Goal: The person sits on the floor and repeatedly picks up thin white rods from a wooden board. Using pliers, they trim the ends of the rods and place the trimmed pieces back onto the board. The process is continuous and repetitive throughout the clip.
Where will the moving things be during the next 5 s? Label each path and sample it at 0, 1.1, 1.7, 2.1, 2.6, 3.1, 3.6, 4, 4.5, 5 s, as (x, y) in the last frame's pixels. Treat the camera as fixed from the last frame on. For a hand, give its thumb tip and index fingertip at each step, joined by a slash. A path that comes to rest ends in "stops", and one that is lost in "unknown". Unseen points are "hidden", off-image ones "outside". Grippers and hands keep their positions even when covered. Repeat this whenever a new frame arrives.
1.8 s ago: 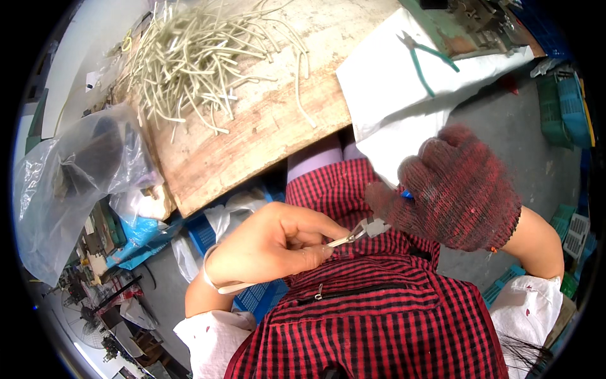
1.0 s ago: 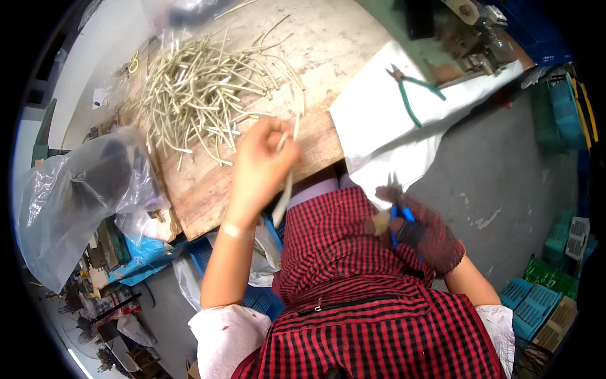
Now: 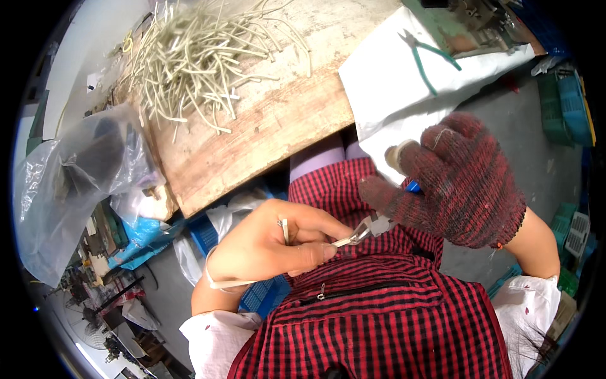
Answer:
blue-handled pliers: (394, 212) (426, 184) (393, 191) (377, 194) (396, 211) (403, 217) (420, 184) (401, 193) (385, 195) (404, 205)
bunch of white cords: (285, 233) (280, 72) (265, 193) (265, 216) (289, 233) (291, 233) (293, 212) (295, 193) (279, 228) (295, 239)
thin white cord: (298, 38) hidden (292, 207) (286, 244) (286, 261) (295, 261) hidden hidden hidden hidden
thin white cord: hidden hidden hidden (291, 26) (291, 26) (291, 26) (289, 32) (322, 157) (283, 245) (296, 262)
left hand: (328, 263)/(346, 236) (296, 58)/(285, 56) (305, 183)/(308, 143) (312, 206)/(318, 175) (327, 259)/(345, 232) (340, 255)/(351, 229) (286, 52)/(299, 40) (333, 169)/(332, 127) (316, 211)/(324, 177) (337, 259)/(355, 229)
right hand: (408, 196)/(378, 187) (411, 190)/(410, 164) (385, 228)/(367, 179) (393, 189)/(357, 147) (402, 196)/(374, 183) (413, 208)/(394, 194) (404, 193)/(402, 154) (389, 220)/(378, 167) (403, 202)/(369, 159) (417, 184)/(391, 178)

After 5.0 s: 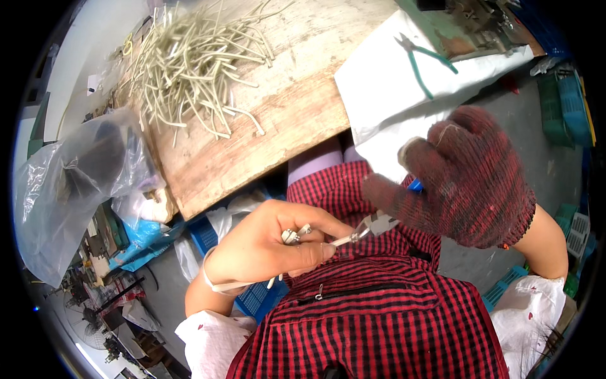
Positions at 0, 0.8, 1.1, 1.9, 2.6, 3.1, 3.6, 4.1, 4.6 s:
blue-handled pliers: (398, 210) (400, 216) (416, 177) (386, 168) (381, 181) (397, 196) (402, 207) (394, 189) (383, 192)
bunch of white cords: (291, 243) (295, 240) (296, 35) (180, 54) (283, 225) (282, 229) (279, 233) (283, 227) (287, 221)
thin white cord: hidden hidden hidden (213, 32) (305, 224) (297, 243) (301, 250) hidden hidden
thin white cord: hidden hidden hidden (292, 86) (292, 86) (292, 86) (292, 86) (298, 140) (307, 233)
left hand: (331, 262)/(349, 233) (333, 248)/(352, 227) (302, 31)/(297, 26) (210, 14)/(201, 8) (315, 207)/(318, 160) (322, 247)/(344, 214) (323, 249)/(347, 223) (289, 65)/(275, 64) (315, 199)/(317, 167)
right hand: (411, 189)/(384, 184) (401, 208)/(380, 193) (399, 189)/(399, 165) (387, 173)/(362, 150) (380, 188)/(363, 134) (413, 187)/(390, 174) (413, 197)/(394, 185) (388, 203)/(378, 162) (378, 203)/(356, 143)

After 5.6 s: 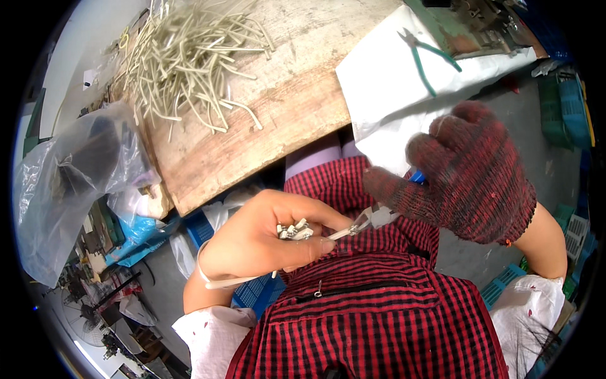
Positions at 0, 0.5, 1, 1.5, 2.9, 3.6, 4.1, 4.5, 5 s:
blue-handled pliers: (398, 203) (392, 200) (410, 181) (398, 178) (385, 197) (401, 210) (397, 197) (422, 177) (383, 201)
bunch of white cords: (292, 237) (284, 231) (280, 157) (279, 101) (286, 227) (286, 241) (291, 223) (284, 115) (284, 216)
thin white cord: hidden hidden hidden hidden (288, 246) (287, 260) (288, 244) hidden hidden
thin white cord: hidden hidden hidden (314, 82) (314, 82) (314, 82) (314, 82) (316, 81) (298, 230)
left hand: (331, 253)/(345, 222) (324, 244)/(335, 217) (258, 49)/(262, 44) (271, 99)/(296, 60) (324, 207)/(336, 179) (333, 257)/(347, 231) (331, 235)/(348, 219) (317, 104)/(325, 93) (317, 190)/(316, 155)
right hand: (410, 188)/(386, 174) (410, 195)/(381, 178) (395, 201)/(390, 167) (389, 202)/(379, 168) (399, 208)/(375, 161) (414, 199)/(395, 192) (410, 194)/(389, 180) (409, 198)/(401, 165) (384, 216)/(368, 163)

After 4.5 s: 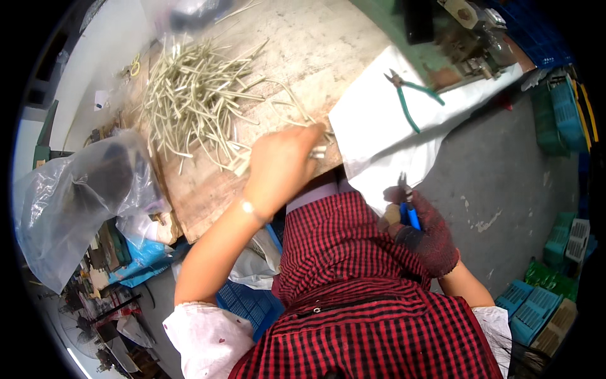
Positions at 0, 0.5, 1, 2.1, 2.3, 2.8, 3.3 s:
blue-handled pliers: (407, 208) (370, 231) (373, 226) (401, 217) (408, 210) (363, 226) (387, 237)
bunch of white cords: (284, 157) (284, 245) (281, 258) (283, 122) (268, 117) (286, 261) (289, 268)
thin white cord: (311, 127) (294, 256) (285, 266) hidden hidden hidden hidden
thin white cord: (284, 103) (284, 103) (284, 103) (278, 102) (276, 102) (290, 271) (291, 282)
left hand: (313, 147)/(319, 137) (311, 224)/(310, 195) (313, 248)/(325, 231) (280, 118)/(292, 106) (269, 103)/(277, 89) (313, 241)/(318, 210) (325, 280)/(340, 257)
right hand: (396, 228)/(388, 198) (372, 245)/(355, 200) (387, 224)/(359, 202) (393, 229)/(385, 195) (396, 230)/(392, 193) (374, 235)/(349, 196) (399, 225)/(376, 219)

